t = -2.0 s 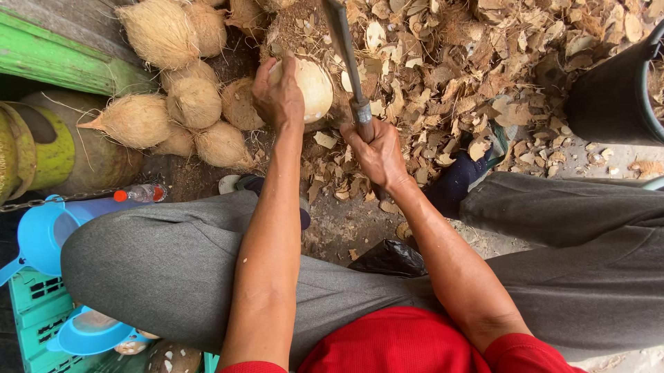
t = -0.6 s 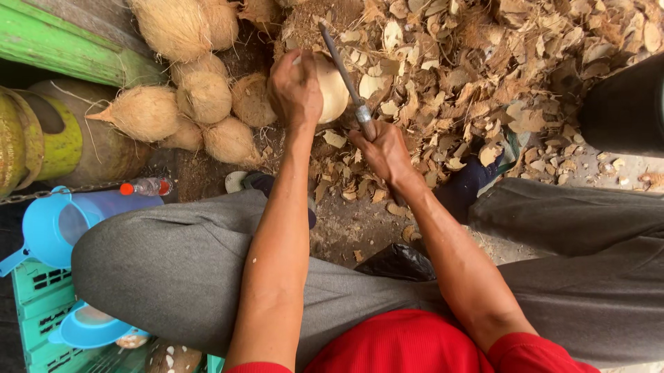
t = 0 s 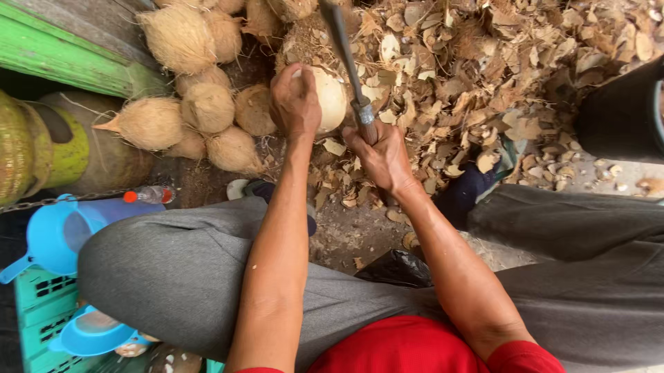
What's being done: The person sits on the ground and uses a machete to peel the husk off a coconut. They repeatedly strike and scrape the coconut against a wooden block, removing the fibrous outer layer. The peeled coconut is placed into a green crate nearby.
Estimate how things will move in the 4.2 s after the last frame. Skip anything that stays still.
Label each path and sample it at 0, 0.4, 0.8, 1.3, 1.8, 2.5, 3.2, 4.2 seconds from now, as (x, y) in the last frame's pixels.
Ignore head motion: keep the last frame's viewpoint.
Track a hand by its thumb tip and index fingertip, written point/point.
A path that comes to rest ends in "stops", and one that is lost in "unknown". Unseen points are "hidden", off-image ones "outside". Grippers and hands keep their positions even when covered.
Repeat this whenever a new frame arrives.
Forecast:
wooden-handled machete: (362, 108) (353, 124) (356, 124) (365, 118) (357, 127) (402, 109) (366, 125) (365, 130)
smooth pale coconut: (317, 99) (309, 103) (308, 101) (314, 99) (309, 103) (295, 102) (309, 101) (310, 107)
left hand: (307, 69)/(302, 69) (305, 72)/(303, 74) (301, 68)/(298, 73) (307, 68)/(302, 69) (317, 77)/(298, 80) (308, 92)/(281, 76) (288, 67)/(301, 84) (284, 65)/(299, 87)
right hand: (349, 135)/(366, 153) (347, 145)/(359, 161) (349, 150)/(361, 160) (353, 149)/(361, 148) (346, 156)/(355, 160) (386, 130)/(394, 146) (357, 143)/(362, 159) (350, 138)/(362, 158)

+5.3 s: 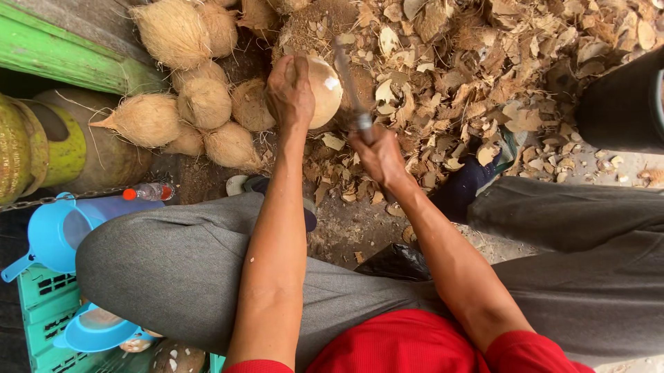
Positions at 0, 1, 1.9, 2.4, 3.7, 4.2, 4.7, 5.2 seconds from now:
wooden-handled machete: (363, 119) (361, 136) (368, 120) (345, 127) (346, 133) (338, 111) (488, 79) (437, 116)
smooth pale coconut: (311, 91) (316, 105) (302, 100) (306, 100) (293, 106) (292, 111) (298, 105) (292, 26)
left hand: (299, 60)/(303, 71) (312, 74)/(296, 70) (288, 73)/(283, 68) (281, 79)/(290, 86) (261, 80)/(262, 79) (268, 81)/(276, 83) (292, 71)/(282, 91) (208, 27)/(227, 13)
right hand: (355, 141)/(362, 151) (349, 150)/(362, 160) (357, 146)/(371, 157) (348, 145)/(357, 157) (343, 143)/(348, 154) (333, 137)/(347, 146) (458, 96)/(462, 101) (416, 136)/(422, 142)

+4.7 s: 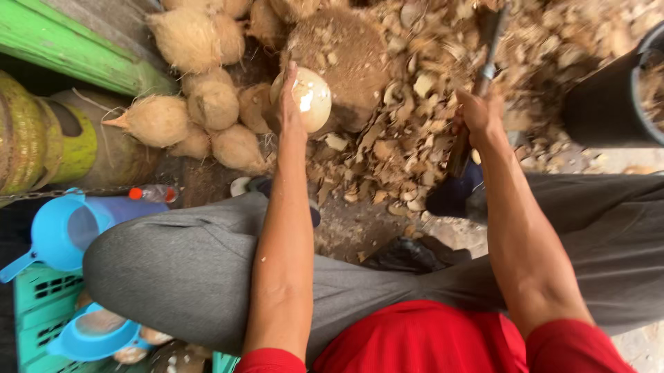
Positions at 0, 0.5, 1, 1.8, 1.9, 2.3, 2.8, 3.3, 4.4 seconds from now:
wooden-handled machete: (486, 75) (437, 110) (469, 135) (389, 165) (386, 169) (401, 179) (411, 173) (407, 172) (428, 91)
smooth pale coconut: (302, 100) (312, 3) (128, 218) (166, 346) stops
fibrous brown coconut: (296, 8) (296, 8) (296, 8) (296, 8) (296, 8) (296, 8) outside outside (348, 72)
left hand: (296, 68)/(285, 88) (219, 22)/(235, 9) (71, 236)/(80, 226) outside (7, 212)/outside (286, 76)/(262, 42) outside outside (363, 31)/(357, 24)
right hand: (457, 91)/(461, 96) (416, 129)/(423, 136) (449, 156)/(453, 160) (371, 182)/(375, 191) (368, 190)/(373, 198) (381, 190)/(388, 210) (390, 179)/(392, 197) (390, 181)/(393, 195) (418, 109)/(427, 122)

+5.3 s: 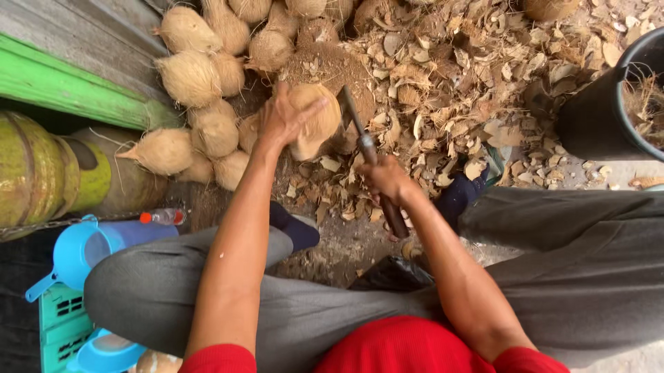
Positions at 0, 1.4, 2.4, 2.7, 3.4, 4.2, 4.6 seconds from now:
wooden-handled machete: (365, 142) (358, 150) (402, 111) (364, 128) (352, 143) (357, 106) (355, 102)
fibrous brown coconut: (310, 118) (309, 126) (309, 115) (306, 124) (298, 119) (301, 125) (284, 120)
piece of coconut husk: hidden hidden (340, 100) (337, 118) (331, 113) (333, 113) (316, 125)
left hand: (321, 96)/(283, 71) (316, 98)/(305, 97) (302, 96)/(293, 89) (304, 97)/(290, 94) (279, 97)/(278, 101) (280, 102)/(282, 107) (294, 110)/(267, 87)
right hand: (361, 167)/(362, 169) (355, 174)/(359, 183) (364, 130)/(371, 142) (348, 146)/(358, 158) (336, 160)/(347, 169) (356, 129)/(351, 95) (315, 138)/(314, 113)

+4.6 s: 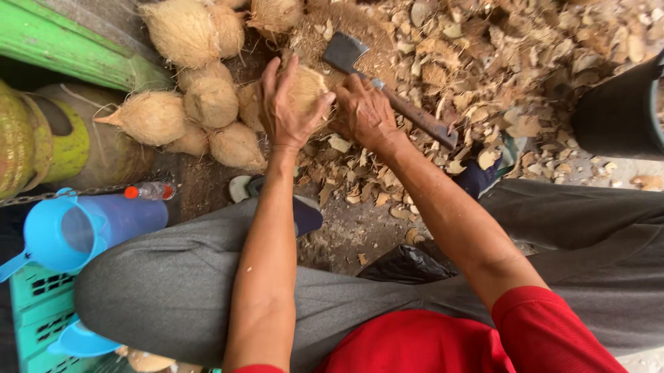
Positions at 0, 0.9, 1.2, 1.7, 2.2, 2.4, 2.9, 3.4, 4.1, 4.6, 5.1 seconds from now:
wooden-handled machete: (378, 86) (378, 86) (366, 80) (361, 69) (306, 93) (405, 102) (444, 109) (438, 114) (418, 122) (434, 113) (448, 107)
fibrous brown coconut: (302, 99) (305, 85) (280, 95) (239, 98) (222, 40) (282, 56) (347, 91) (358, 95) (359, 84) (363, 85) (363, 80)
left hand: (317, 89)/(289, 60) (329, 81)/(278, 49) (284, 77)/(262, 83) (223, 81)/(225, 92) (209, 27)/(204, 24) (271, 36)/(257, 44) (356, 66)/(329, 51) (351, 65)/(333, 75) (349, 47)/(349, 63) (356, 49)/(350, 62) (358, 50)/(347, 63)

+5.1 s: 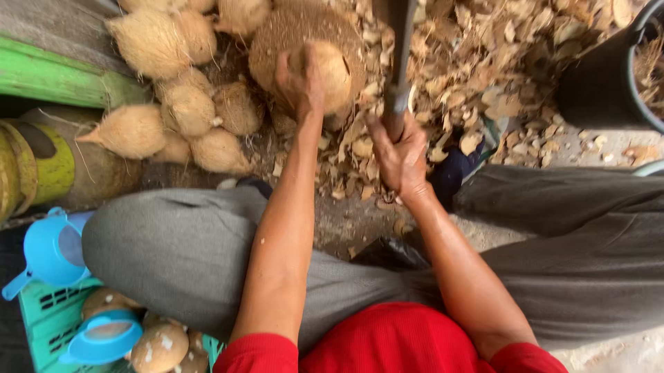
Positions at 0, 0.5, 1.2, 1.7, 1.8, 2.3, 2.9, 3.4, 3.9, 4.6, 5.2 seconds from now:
wooden-handled machete: (396, 95) (371, 120) (361, 122) (377, 109) (369, 129) (373, 133) (374, 112) (383, 114) (359, 124) (369, 127) (353, 132)
fibrous brown coconut: (317, 78) (311, 92) (302, 97) (304, 95) (305, 100) (302, 110) (304, 94) (307, 98) (313, 100) (322, 102) (301, 106)
left hand: (307, 49)/(301, 62) (292, 66)/(295, 68) (284, 58)/(294, 85) (284, 64)/(296, 85) (286, 61)/(297, 86) (290, 59)/(292, 78) (289, 62)/(299, 75) (286, 69)/(297, 77) (304, 74)/(298, 74) (322, 79)/(308, 75) (295, 73)/(295, 66)
right hand: (368, 130)/(374, 138) (360, 151)/(373, 162) (352, 151)/(361, 163) (354, 147)/(364, 155) (354, 145)/(362, 154) (362, 148)/(368, 152) (362, 140)/(370, 152) (358, 141)/(365, 153) (359, 147)/(362, 163) (363, 149)/(369, 162) (342, 153)/(362, 167)

